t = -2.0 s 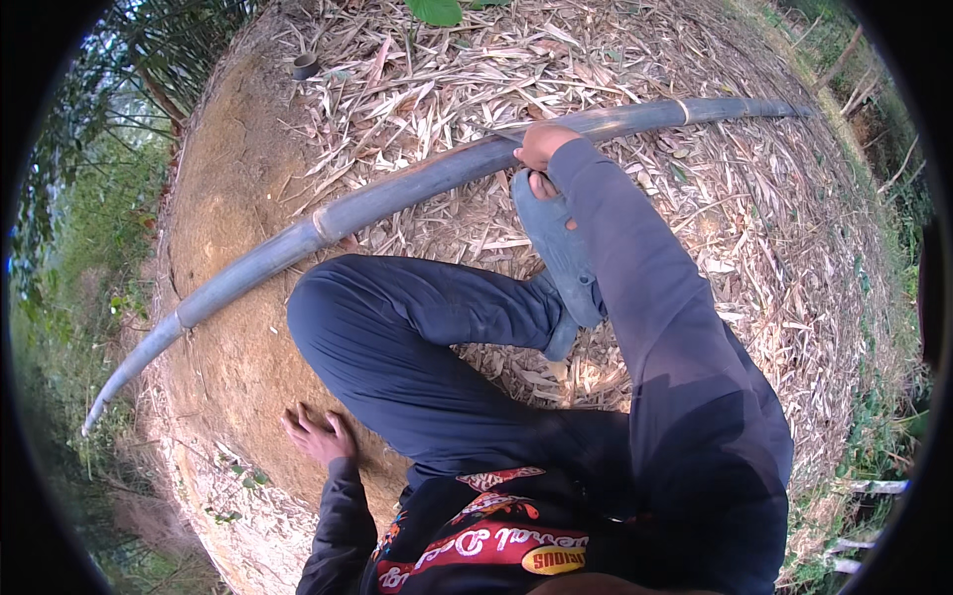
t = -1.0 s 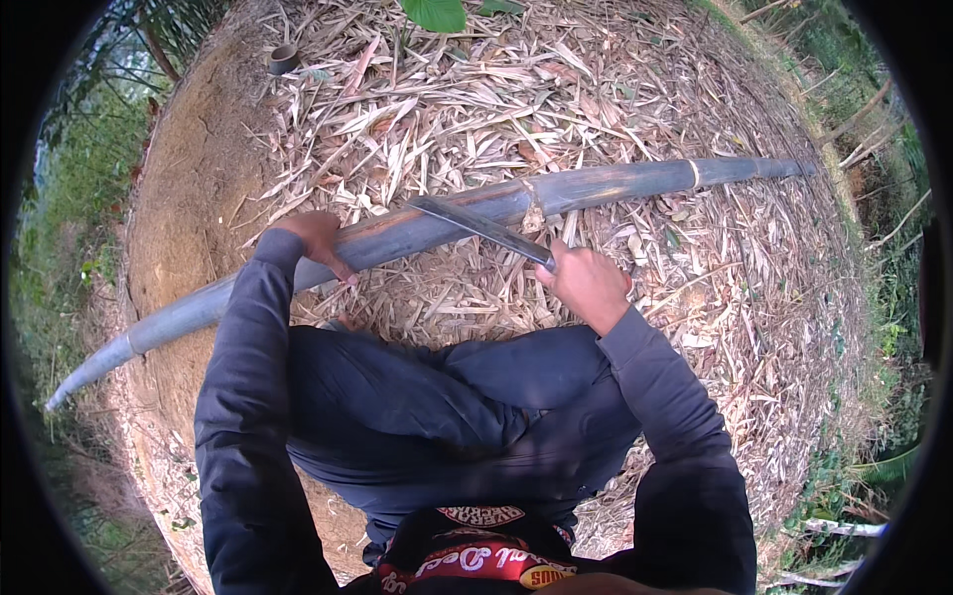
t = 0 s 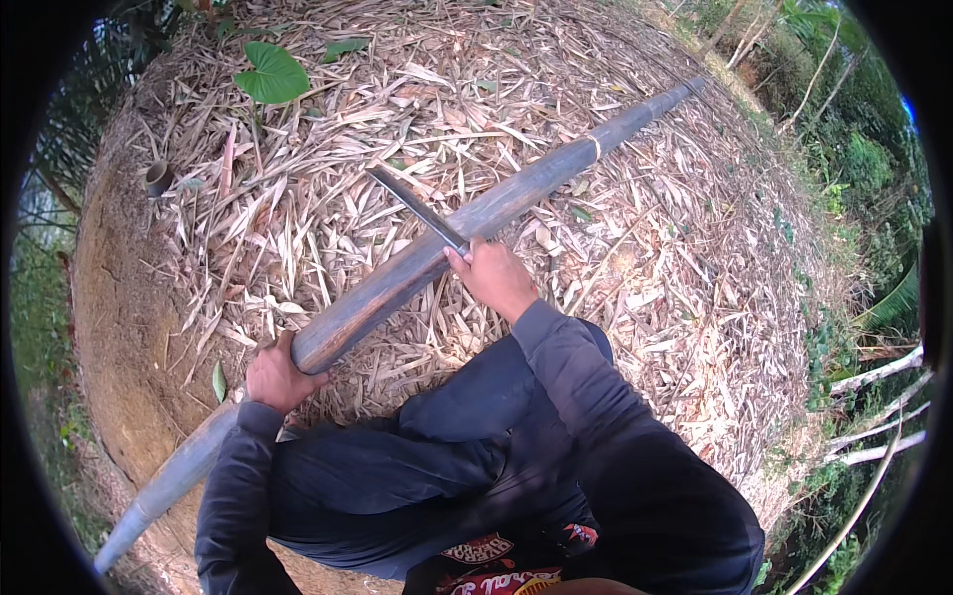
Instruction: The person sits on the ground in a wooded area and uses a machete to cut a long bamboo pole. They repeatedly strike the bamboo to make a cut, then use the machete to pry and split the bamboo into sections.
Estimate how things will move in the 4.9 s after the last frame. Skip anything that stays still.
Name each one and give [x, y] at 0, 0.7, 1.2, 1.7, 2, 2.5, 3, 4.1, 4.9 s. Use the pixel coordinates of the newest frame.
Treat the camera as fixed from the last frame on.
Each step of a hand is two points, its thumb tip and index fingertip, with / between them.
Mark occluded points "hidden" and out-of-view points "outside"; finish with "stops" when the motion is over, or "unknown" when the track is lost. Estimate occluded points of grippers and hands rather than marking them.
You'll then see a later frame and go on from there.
long gray-green bamboo pole: [283, 375] [285, 349] [279, 346] [284, 348] [246, 431] [246, 431] [246, 431] [218, 414] [232, 401]
machete with reddish wooden handle: [438, 226] [455, 268] [466, 242] [494, 216] [493, 195] [478, 207] [513, 189] [484, 213] [512, 185]
left hand: [323, 373]/[291, 336] [350, 341]/[313, 309] [353, 336]/[307, 302] [334, 315]/[302, 292] [637, 504]/[630, 477] [660, 543]/[662, 516] [643, 568]/[647, 543] [328, 316]/[300, 312] [345, 317]/[300, 319]
right hand: [454, 251]/[479, 259] [488, 270]/[518, 266] [490, 263]/[515, 262] [511, 241]/[525, 249] [514, 225]/[522, 234] [492, 236]/[516, 242] [549, 202]/[570, 184] [514, 238]/[538, 228] [526, 212]/[547, 204]

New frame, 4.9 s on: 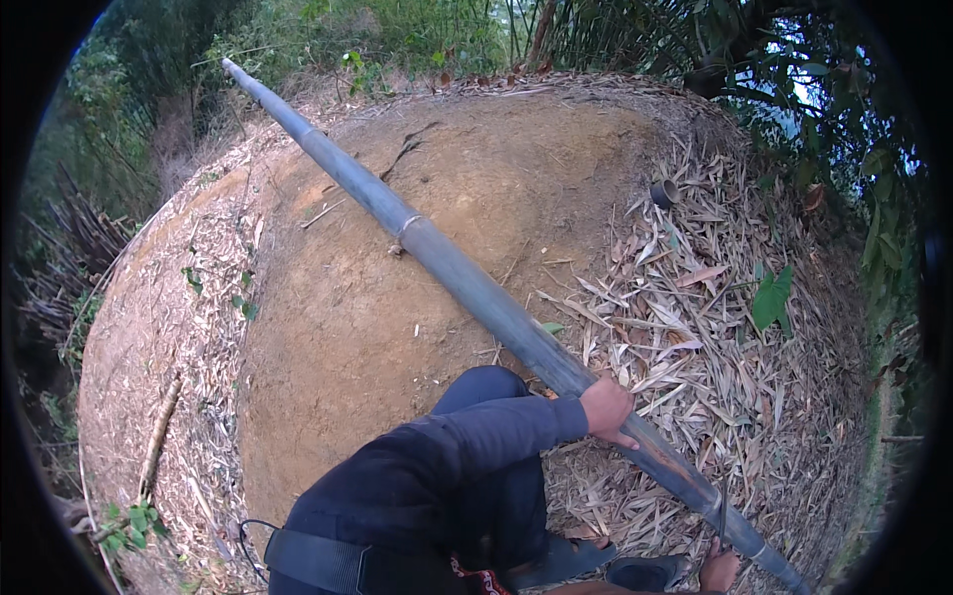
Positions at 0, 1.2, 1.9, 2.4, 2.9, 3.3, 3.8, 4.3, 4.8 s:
left hand: [632, 451]/[612, 404] [602, 412]/[608, 400] [579, 427]/[606, 395] [603, 414]/[608, 400] [612, 411]/[617, 396] [615, 414]/[617, 397] [611, 418]/[619, 395] [609, 411]/[615, 396] [604, 417]/[611, 402]
right hand: [706, 538]/[711, 548] [704, 540]/[699, 560] [709, 542]/[704, 566] [711, 538]/[715, 551] [718, 531]/[725, 543] [726, 527]/[735, 539] [718, 518]/[731, 525] [733, 522]/[737, 539] [710, 535]/[717, 541]

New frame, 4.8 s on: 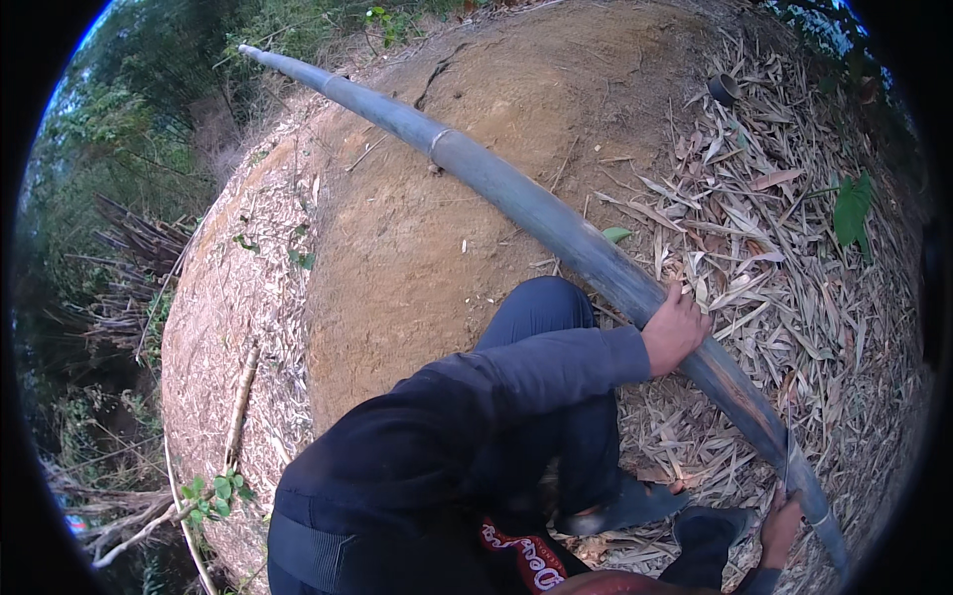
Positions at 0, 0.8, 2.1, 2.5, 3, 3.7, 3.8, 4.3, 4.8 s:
machete with reddish wooden handle: [786, 464] [798, 486] [789, 463] [792, 458] [783, 451] [793, 490] [775, 455] [790, 485] [760, 468]
left hand: [683, 337]/[690, 319] [683, 338]/[693, 321] [686, 335]/[695, 317] [688, 335]/[695, 317] [685, 337]/[696, 316] [682, 341]/[695, 319] [669, 343]/[687, 315] [653, 351]/[685, 313] [651, 345]/[685, 308]
right hand: [784, 490]/[789, 498] [796, 504]/[797, 513] [773, 500]/[781, 497] [773, 497]/[784, 492] [765, 494]/[783, 480] [784, 505]/[775, 524] [771, 495]/[766, 518] [775, 506]/[768, 528] [768, 501]/[761, 526]

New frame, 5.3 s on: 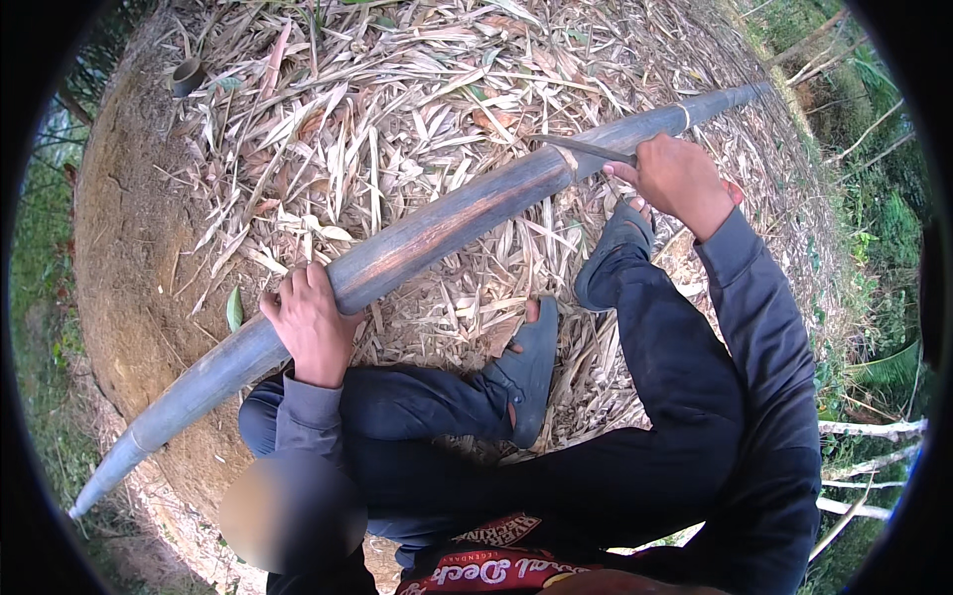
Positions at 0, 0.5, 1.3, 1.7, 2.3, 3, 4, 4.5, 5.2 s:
long gray-green bamboo pole: [283, 327] [282, 327] [276, 329] [277, 320] [267, 301] [274, 307] [257, 312] [276, 247] [257, 259]
machete with reddish wooden handle: [610, 155] [588, 156] [592, 155] [589, 164] [512, 222] [590, 150] [555, 163] [549, 175] [365, 115]
left hand: [352, 312]/[317, 273] [352, 309]/[315, 273] [352, 313]/[310, 256] [333, 297]/[312, 246] [331, 291]/[306, 234] [329, 301]/[309, 238] [324, 291]/[307, 247] [337, 256]/[337, 231] [313, 233]/[329, 225]
right hand: [598, 172]/[644, 177] [585, 175]/[629, 173] [605, 194]/[624, 188] [604, 206]/[621, 209] [570, 233]/[590, 218] [609, 192]/[620, 193] [597, 202]/[609, 199] [589, 207]/[598, 207] [395, 180]/[426, 151]

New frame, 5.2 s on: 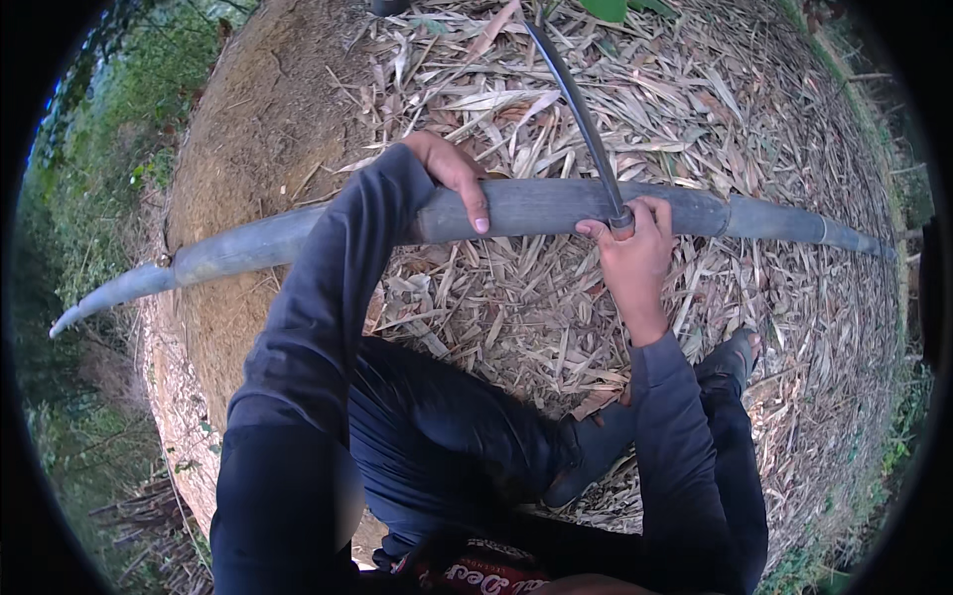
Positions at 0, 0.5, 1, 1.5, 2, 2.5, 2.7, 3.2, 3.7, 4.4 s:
long gray-green bamboo pole: [417, 217] [428, 195] [362, 185] [379, 182] [370, 182] [368, 180] [347, 184] [356, 182] [358, 178] [379, 221]
machete with reddish wooden handle: [593, 146] [570, 121] [573, 223] [736, 234] [671, 212] [695, 240] [645, 232] [703, 214] [699, 243] [681, 222]
left hand: [489, 226]/[497, 222] [446, 224]/[447, 150] [413, 212]/[428, 156] [418, 207]/[448, 170] [406, 196]/[431, 178] [419, 196]/[438, 182] [415, 194]/[432, 181] [411, 197]/[433, 182] [413, 192]/[432, 174] [444, 238]/[449, 192]
right hand: [591, 224]/[630, 213] [589, 182]/[611, 181] [597, 270]/[618, 272] [694, 257]/[699, 266] [670, 264]/[683, 272] [675, 280]/[684, 289] [666, 275]/[674, 284] [675, 243]/[675, 258] [673, 282]/[681, 288] [725, 272]/[731, 251]

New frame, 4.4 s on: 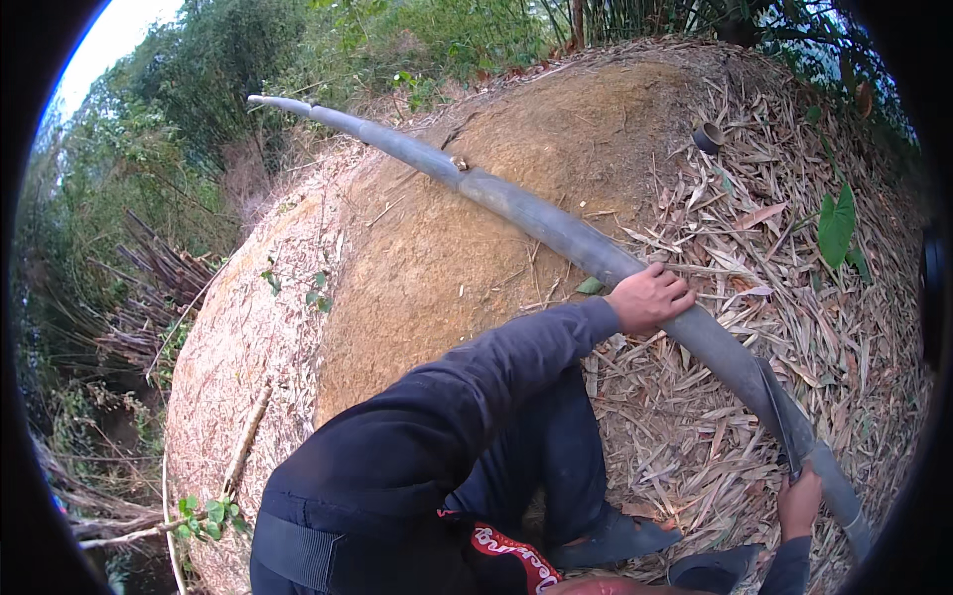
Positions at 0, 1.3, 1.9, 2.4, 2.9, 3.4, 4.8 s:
long gray-green bamboo pole: [633, 277] [638, 302] stops
machete with reddish wooden handle: [783, 431] [793, 423] [794, 427] [800, 434] [724, 338] stops
left hand: [659, 321]/[687, 295] [663, 334]/[690, 317] stops
right hand: [788, 482]/[801, 470] [777, 471]/[787, 469] [776, 472]/[785, 478] [747, 459]/[767, 439] [587, 413]/[609, 382] [556, 386]/[571, 357] outside/[594, 577]

